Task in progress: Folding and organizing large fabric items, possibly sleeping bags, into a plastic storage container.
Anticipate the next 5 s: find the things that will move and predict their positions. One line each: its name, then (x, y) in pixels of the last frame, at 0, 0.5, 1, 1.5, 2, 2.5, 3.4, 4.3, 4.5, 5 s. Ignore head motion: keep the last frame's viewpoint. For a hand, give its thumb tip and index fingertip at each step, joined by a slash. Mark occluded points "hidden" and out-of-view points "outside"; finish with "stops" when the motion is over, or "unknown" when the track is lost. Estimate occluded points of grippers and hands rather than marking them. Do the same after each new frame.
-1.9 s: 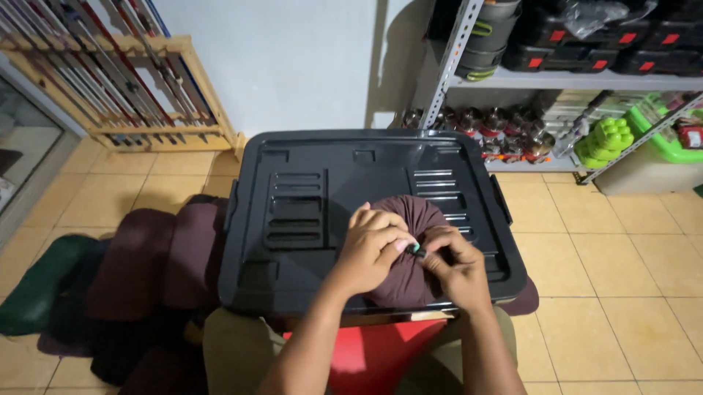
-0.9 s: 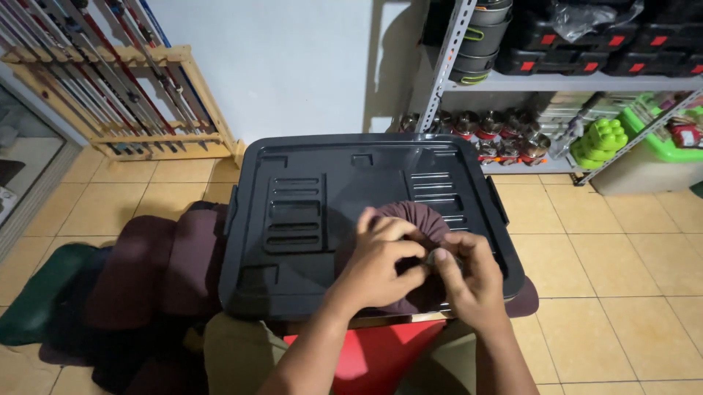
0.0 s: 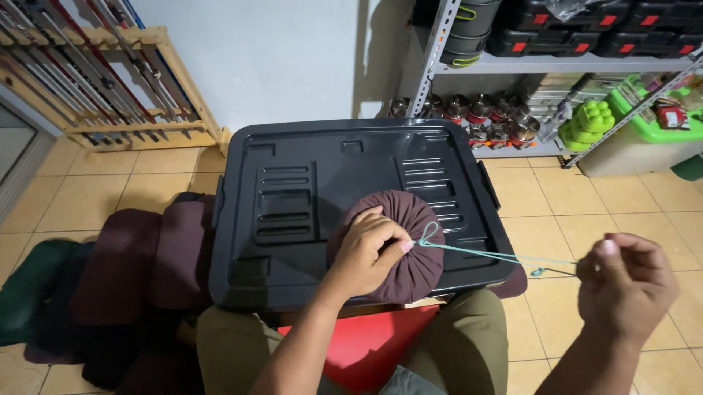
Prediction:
maroon stuff sack with sleeping bag: (390, 246) (393, 249) (397, 249) (395, 249) (389, 249) (388, 247) (376, 241) stops
left hand: (410, 241)/(403, 248) (418, 243)/(414, 247) (412, 225)/(415, 231) (408, 225)/(406, 225) (408, 232)/(407, 230) (394, 226)/(399, 229) (373, 218)/(376, 210) (380, 225)/(377, 223) (379, 226)/(379, 228) (371, 220)/(373, 221)
right hand: (605, 242)/(612, 240) (448, 258)/(450, 243) (424, 226)/(424, 220) (417, 232)/(428, 209) (419, 231)/(443, 214) (412, 225)/(434, 207) (387, 229)/(392, 221) (389, 225)/(417, 195) (388, 226)/(408, 199) (393, 219)/(406, 211)

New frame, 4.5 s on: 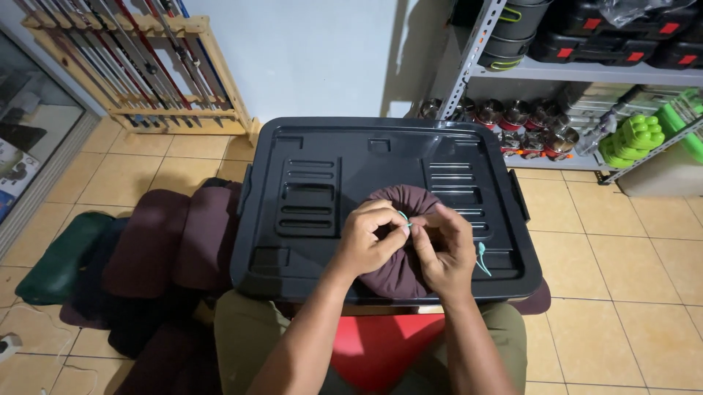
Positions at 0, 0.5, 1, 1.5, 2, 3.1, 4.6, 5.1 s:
maroon stuff sack with sleeping bag: (400, 242) (400, 243) (402, 243) (398, 243) (401, 242) (414, 243) (410, 241) (405, 236)
left hand: (407, 228)/(408, 230) (400, 221)/(402, 222) (408, 228)/(406, 226) (403, 226)/(401, 225) (401, 216)/(398, 218) (412, 252)/(416, 239) (421, 243)/(413, 237) (412, 235)/(400, 230)
right hand: (416, 229)/(441, 203) (422, 222)/(436, 215) (421, 220)/(436, 210) (407, 227)/(428, 210) (429, 227)/(445, 207) (404, 248)/(430, 243) (413, 244)/(427, 236) (430, 256)/(442, 242)

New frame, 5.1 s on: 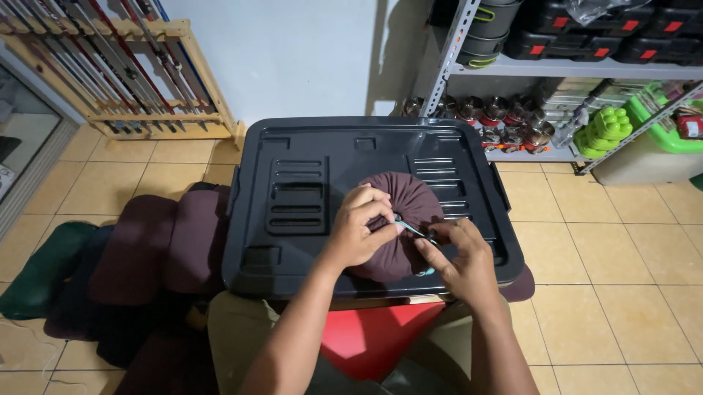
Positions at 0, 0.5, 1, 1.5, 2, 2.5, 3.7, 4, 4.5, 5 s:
maroon stuff sack with sleeping bag: (394, 227) (383, 220) (374, 217) (370, 214) (382, 222) (392, 224) (423, 230) (415, 224) (416, 224) (420, 232)
left hand: (401, 226)/(389, 222) (380, 212)/(369, 210) (365, 202)/(354, 201) (361, 196)/(354, 197) (395, 226)/(382, 219) (356, 203)/(331, 199) (420, 262)/(417, 258) (351, 192)/(341, 190) (347, 202)/(349, 203) (347, 215)/(351, 212)
right hand: (419, 245)/(430, 231) (432, 254)/(442, 240) (464, 267)/(473, 255) (474, 274)/(482, 263) (386, 256)/(390, 213) (454, 248)/(462, 228) (429, 244)/(463, 210) (464, 222)/(482, 199) (472, 249)/(474, 250) (468, 242)/(463, 241)

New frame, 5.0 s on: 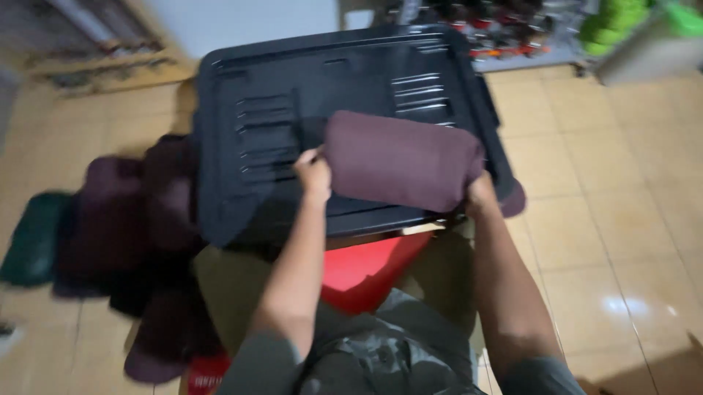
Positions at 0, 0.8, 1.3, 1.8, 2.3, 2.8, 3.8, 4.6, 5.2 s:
maroon stuff sack with sleeping bag: (402, 161) (371, 172) (367, 169) (349, 181) (350, 180) (349, 184) (348, 175) (348, 175) (353, 184)
left hand: (323, 152)/(327, 147) (271, 169)/(274, 172) (290, 161)/(289, 155) (257, 177)/(263, 182) (265, 184)/(270, 188) (261, 182)/(270, 186) (261, 182)/(266, 185) (247, 179)/(255, 184) (254, 179)/(264, 184)
right hand: (452, 166)/(448, 166) (434, 153)/(428, 158) (421, 182)/(426, 165) (422, 165)/(414, 162) (423, 201)/(430, 181) (415, 171)/(411, 166) (415, 181)/(415, 170) (432, 162)/(429, 173) (433, 162)/(424, 177)

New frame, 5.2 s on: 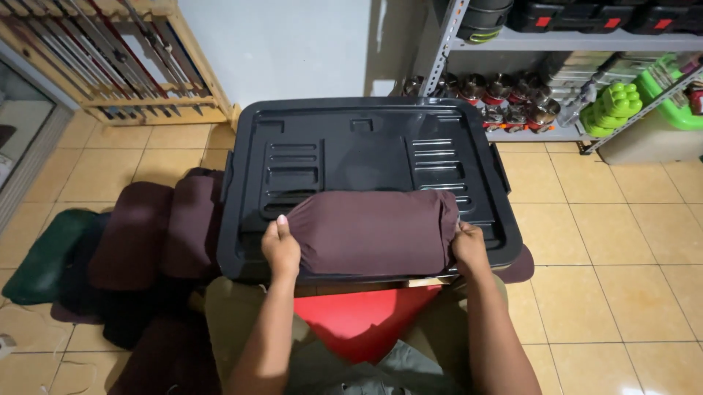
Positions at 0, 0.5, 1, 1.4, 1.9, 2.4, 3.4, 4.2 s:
left hand: (280, 219)/(288, 225) (290, 228)/(294, 233) (285, 225)/(289, 232) (275, 228)/(281, 232) (287, 222)/(292, 228) (267, 217)/(273, 224) (284, 218)/(287, 226) (286, 230)/(288, 233)
right hand: (450, 220)/(441, 233) (442, 241)/(441, 237) (446, 243)/(435, 228) (453, 235)/(448, 238) (437, 242)/(430, 230) (444, 231)/(439, 231) (447, 217)/(444, 225) (440, 230)/(447, 223)

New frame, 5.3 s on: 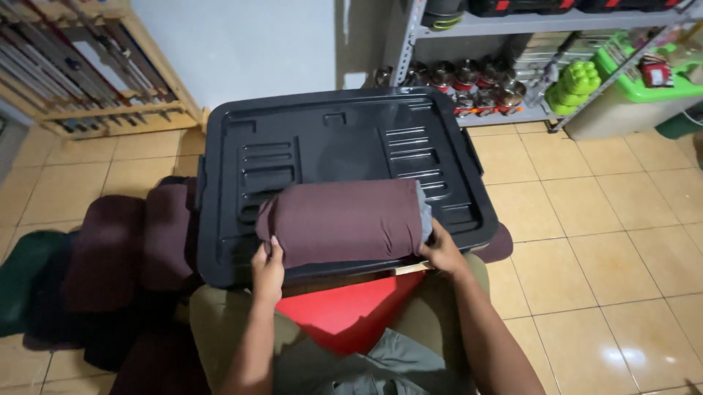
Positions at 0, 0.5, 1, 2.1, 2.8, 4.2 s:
left hand: (274, 240)/(277, 238) (261, 213)/(266, 220) (257, 217)/(253, 226) (267, 217)/(270, 219) (264, 222)/(270, 226) (360, 199)/(352, 178)
right hand: (411, 246)/(415, 221) (417, 207)/(416, 212) (422, 211)/(434, 206) (394, 224)/(402, 223) (400, 212)/(405, 220) (364, 188)/(367, 168)

